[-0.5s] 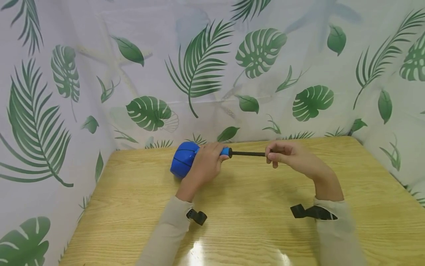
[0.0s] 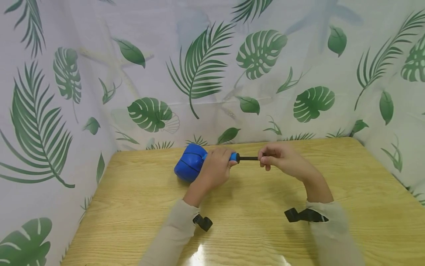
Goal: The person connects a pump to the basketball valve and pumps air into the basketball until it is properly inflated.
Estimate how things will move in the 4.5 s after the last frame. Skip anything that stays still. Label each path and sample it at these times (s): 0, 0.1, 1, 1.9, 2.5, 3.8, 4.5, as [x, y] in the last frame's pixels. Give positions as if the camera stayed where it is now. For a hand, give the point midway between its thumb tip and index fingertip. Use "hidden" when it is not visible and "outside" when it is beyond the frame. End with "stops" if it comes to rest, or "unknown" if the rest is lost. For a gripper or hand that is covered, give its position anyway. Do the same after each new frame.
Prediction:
right hand: [262, 158] [258, 159] [268, 156] [254, 162] [265, 157] [255, 163] [270, 157]

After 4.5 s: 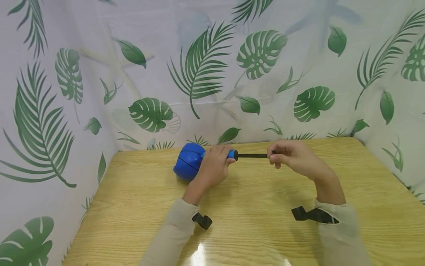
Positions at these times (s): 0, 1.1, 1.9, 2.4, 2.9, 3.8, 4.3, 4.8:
blue and black hand pump: [233, 154] [235, 154] [239, 158] [240, 158] [234, 154] [240, 159] [234, 153] [239, 158]
left hand: [240, 152] [242, 153] [246, 156] [247, 156] [240, 150] [248, 157] [240, 151] [247, 156]
right hand: [270, 157] [272, 156] [255, 161] [258, 160] [275, 155] [256, 161] [275, 155] [263, 158]

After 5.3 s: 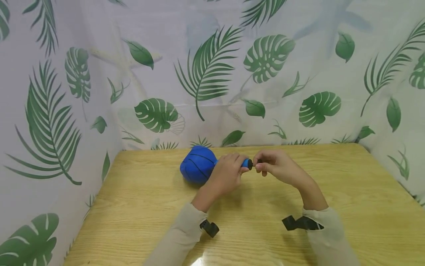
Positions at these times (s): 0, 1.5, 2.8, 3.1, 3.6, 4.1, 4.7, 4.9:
blue and black hand pump: [245, 163] [244, 163] [239, 159] [243, 162] [244, 164] [237, 158] [243, 163] [243, 163]
left hand: [252, 160] [251, 161] [245, 157] [251, 160] [252, 162] [243, 154] [251, 161] [252, 161]
right hand: [258, 163] [263, 166] [283, 164] [268, 166] [258, 168] [281, 164] [259, 166] [257, 166]

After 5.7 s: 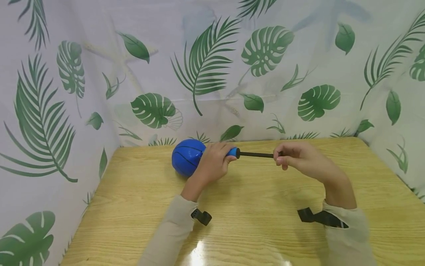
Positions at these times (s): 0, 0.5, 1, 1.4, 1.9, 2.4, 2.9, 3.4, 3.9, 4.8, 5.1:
blue and black hand pump: [235, 152] [240, 158] [236, 154] [235, 151] [240, 155] [235, 152] [233, 150] [238, 155] [235, 155] [242, 160] [243, 160]
left hand: [242, 150] [248, 156] [244, 152] [242, 149] [249, 154] [243, 150] [241, 147] [248, 155] [243, 153] [252, 158] [252, 158]
right hand: [276, 159] [254, 161] [260, 160] [278, 153] [255, 155] [259, 153] [273, 150] [252, 157] [265, 161] [256, 162] [256, 162]

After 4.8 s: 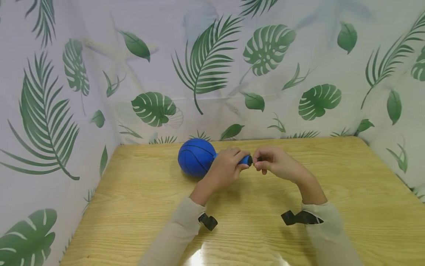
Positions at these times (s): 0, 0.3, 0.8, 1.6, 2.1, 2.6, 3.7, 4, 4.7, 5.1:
blue and black hand pump: [244, 160] [244, 160] [238, 155] [241, 157] [244, 160] [234, 151] [241, 158] [238, 156] [239, 155] [241, 158]
left hand: [253, 158] [253, 158] [246, 152] [250, 156] [252, 158] [241, 150] [250, 157] [246, 154] [246, 153] [250, 157]
right hand: [257, 162] [258, 162] [269, 161] [262, 162] [257, 164] [277, 161] [255, 163] [261, 163] [272, 160] [254, 163]

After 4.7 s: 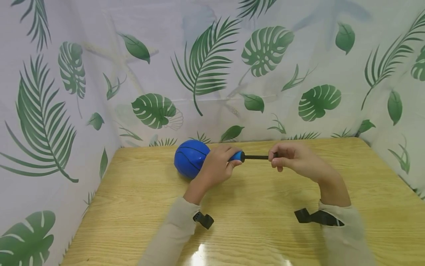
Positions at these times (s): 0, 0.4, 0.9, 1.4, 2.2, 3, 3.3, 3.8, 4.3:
right hand: [272, 159] [254, 163] [257, 165] [277, 159] [253, 162] [277, 157] [262, 159] [254, 162] [279, 156]

